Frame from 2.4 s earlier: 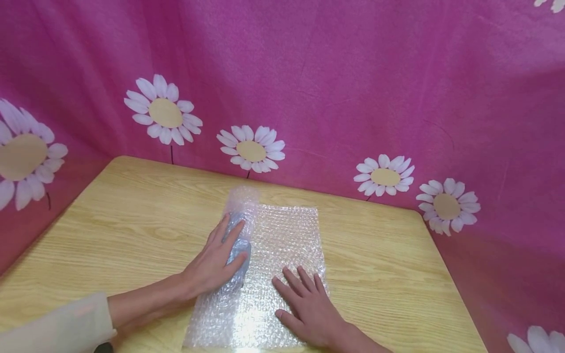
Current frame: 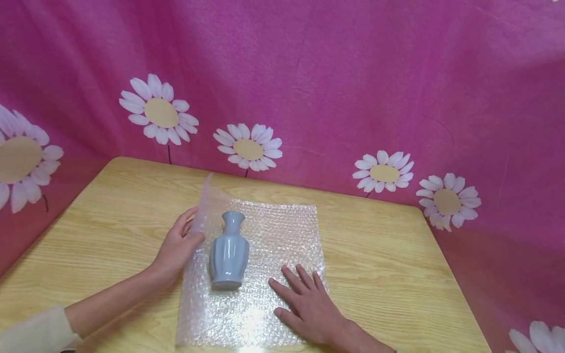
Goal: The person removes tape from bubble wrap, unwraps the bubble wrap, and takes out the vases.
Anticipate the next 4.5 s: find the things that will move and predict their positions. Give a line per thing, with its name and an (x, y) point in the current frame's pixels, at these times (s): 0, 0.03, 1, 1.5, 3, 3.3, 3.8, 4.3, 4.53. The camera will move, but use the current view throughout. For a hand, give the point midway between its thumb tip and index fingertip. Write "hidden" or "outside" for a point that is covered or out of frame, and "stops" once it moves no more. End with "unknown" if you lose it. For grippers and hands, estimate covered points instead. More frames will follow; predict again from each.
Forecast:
left hand: (207, 218) (206, 218) (196, 220) (189, 219) (186, 223) (193, 226) (200, 229) (205, 228) (207, 228)

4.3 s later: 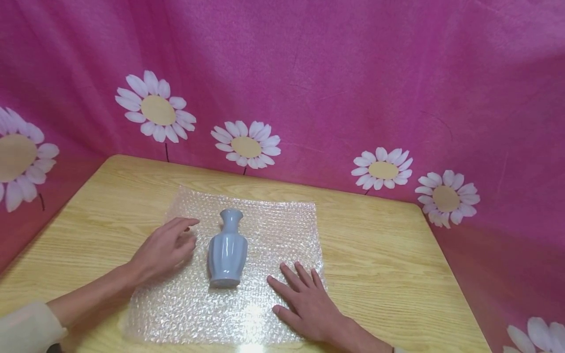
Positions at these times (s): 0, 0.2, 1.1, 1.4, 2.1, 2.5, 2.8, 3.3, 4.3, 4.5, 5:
left hand: (203, 226) (205, 226) (217, 226) (221, 228) (232, 231) (237, 233) (240, 236) (240, 240) (240, 243) (241, 245) (243, 251)

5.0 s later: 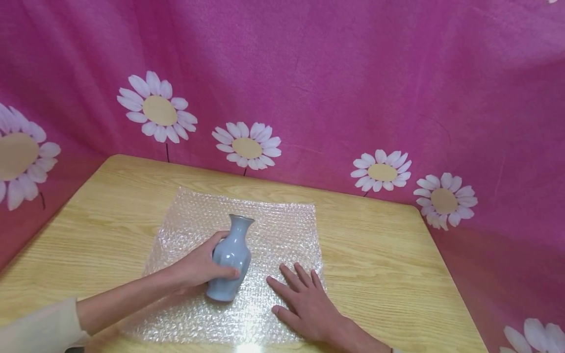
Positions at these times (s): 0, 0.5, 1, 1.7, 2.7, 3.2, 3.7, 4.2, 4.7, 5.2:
light blue ceramic vase: (231, 259) (231, 260) (229, 258) (218, 240) (181, 193) (172, 184) (167, 180) (164, 176) stops
left hand: (243, 251) (242, 255) (240, 251) (228, 234) (191, 186) (182, 178) (175, 173) stops

